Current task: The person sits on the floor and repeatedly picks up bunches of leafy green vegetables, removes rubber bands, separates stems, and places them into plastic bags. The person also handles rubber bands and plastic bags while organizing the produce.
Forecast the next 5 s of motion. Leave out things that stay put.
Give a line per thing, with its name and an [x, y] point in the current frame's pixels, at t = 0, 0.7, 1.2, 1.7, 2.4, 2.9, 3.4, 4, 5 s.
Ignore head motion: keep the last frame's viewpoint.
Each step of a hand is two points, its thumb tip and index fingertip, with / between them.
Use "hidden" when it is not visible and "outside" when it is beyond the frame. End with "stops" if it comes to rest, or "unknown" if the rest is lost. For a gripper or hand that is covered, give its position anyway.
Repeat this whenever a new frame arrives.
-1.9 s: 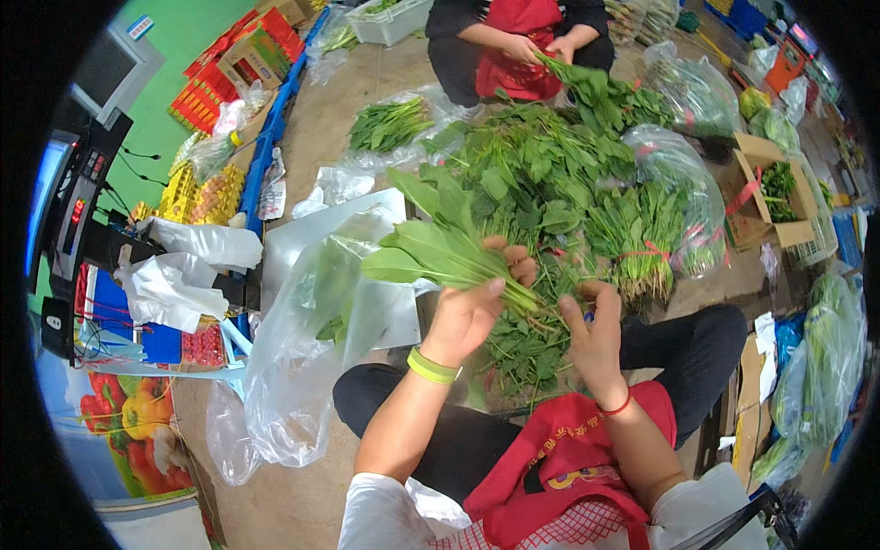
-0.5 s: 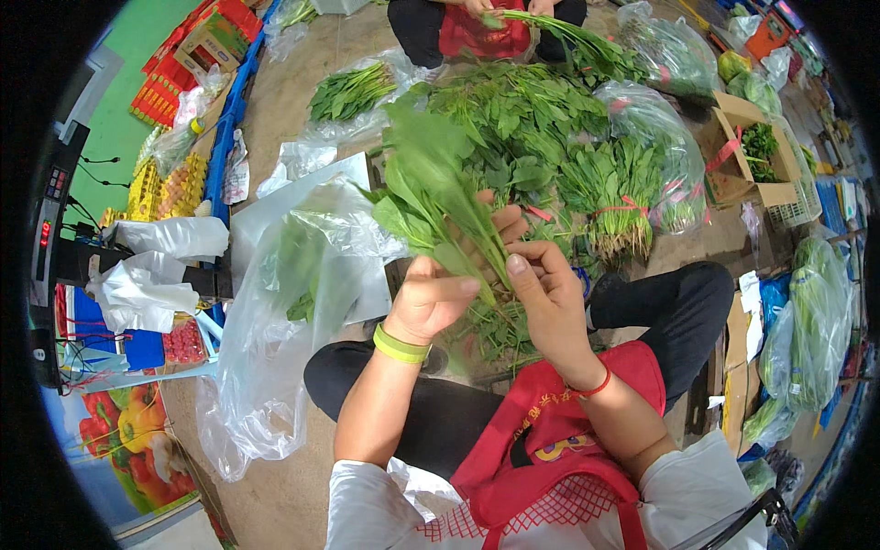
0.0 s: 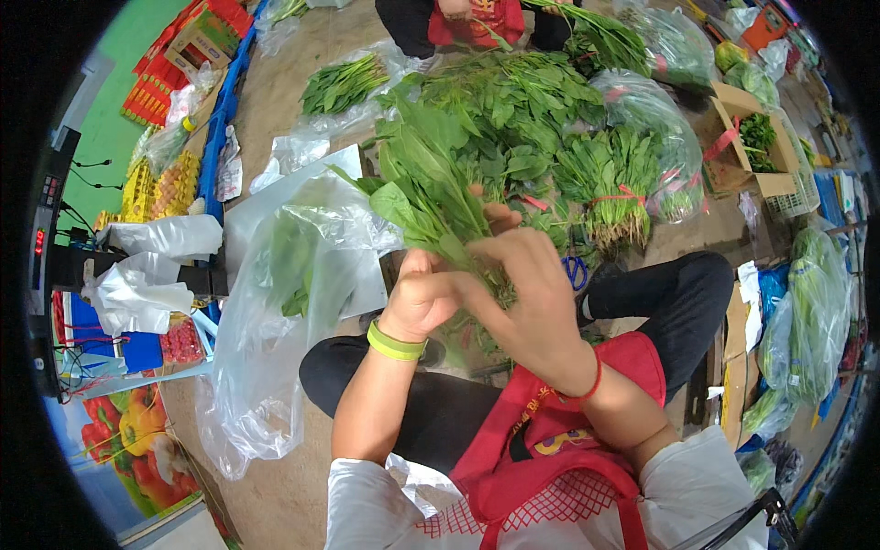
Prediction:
bunch of leafy spinach: [429, 192] [410, 202] [417, 200] [418, 182] [433, 166] [444, 173] [439, 172] [402, 212] [432, 186]
left hand: [466, 282]/[476, 188] [436, 282]/[448, 183] [451, 291]/[464, 184] [451, 291]/[465, 178] [441, 288]/[421, 209] [444, 292]/[448, 177] [450, 287]/[445, 181] [463, 250]/[434, 179] [471, 235]/[454, 182]
right hand: [478, 273]/[486, 257] [525, 320]/[531, 310] [504, 291]/[512, 266] [501, 267]/[495, 247] [523, 264]/[522, 241] [507, 261]/[496, 246] [485, 258]/[499, 229] [548, 238]/[545, 219] [524, 255]/[519, 226]

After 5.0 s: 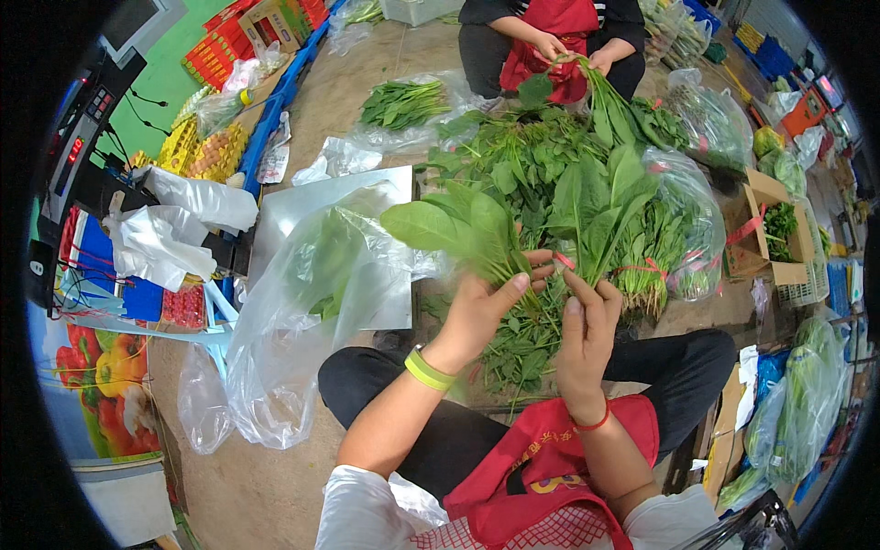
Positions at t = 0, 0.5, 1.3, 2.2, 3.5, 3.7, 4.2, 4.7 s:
bunch of leafy spinach: [502, 227] [479, 254] [483, 257] [472, 244] [457, 241] [461, 236] [477, 247] [494, 248]
left hand: [530, 279]/[520, 228] [526, 298]/[535, 249] [496, 279]/[513, 222] [511, 281]/[507, 230] [504, 267]/[493, 212] [510, 272]/[498, 214] [533, 298]/[527, 246] [531, 297]/[534, 256]
right hand: [569, 306]/[569, 280] [531, 348]/[547, 329] [623, 223]/[618, 227] [528, 286]/[534, 293] [545, 310]/[551, 292] [538, 307]/[536, 298] [592, 257]/[593, 247] [634, 207]/[646, 186]

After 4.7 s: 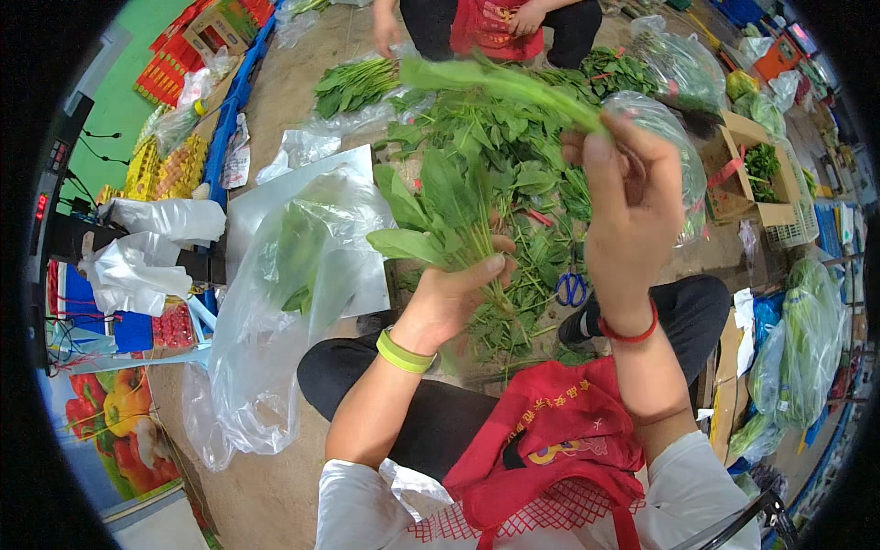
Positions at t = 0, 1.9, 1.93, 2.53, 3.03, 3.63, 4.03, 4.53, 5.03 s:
bunch of leafy spinach: [443, 217] [407, 199] [409, 198] [418, 204] [394, 200] [504, 227] [287, 317] [294, 272] hidden
large clear plastic bag: [278, 302] [278, 302] [278, 302] [278, 302] [278, 302] [278, 302] [275, 330] [289, 313] [296, 290]
left hand: [494, 263]/[494, 219] [471, 256]/[461, 206] [472, 255]/[462, 205] [477, 242]/[465, 209] [459, 232]/[441, 198] [383, 371]/[323, 375] [239, 439]/[231, 431] [229, 439]/[208, 440] [467, 289]/[481, 262]
right hand: [590, 151]/[603, 125] [491, 270]/[495, 252] [492, 270]/[496, 254] [526, 250]/[519, 252] [568, 258]/[565, 258] [442, 253]/[432, 250] [281, 289]/[275, 291] [354, 290]/[347, 283] [496, 236]/[504, 233]

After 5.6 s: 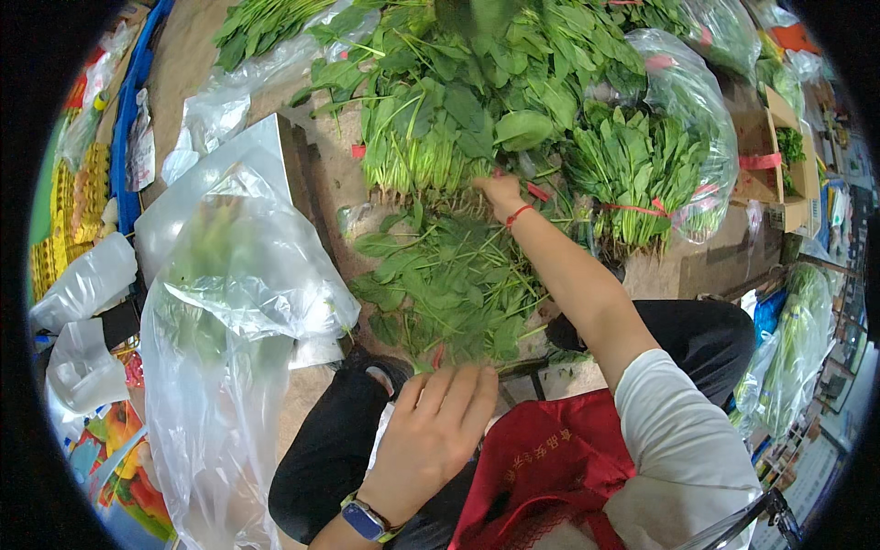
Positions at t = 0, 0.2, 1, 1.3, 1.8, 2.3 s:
spinach bunch with roots: [517, 142] [517, 142] [516, 133] [510, 130] [520, 124] [604, 236]
left hand: [473, 415]/[489, 374] [472, 416]/[487, 375] [467, 410]/[481, 369] [468, 410]/[483, 369] [463, 405]/[477, 365] [504, 428]/[507, 379]
right hand: [477, 177]/[486, 184] [485, 176]/[486, 177] [496, 177]/[500, 183] [492, 169]/[493, 177] [508, 168]/[514, 170] [615, 438]/[599, 407]

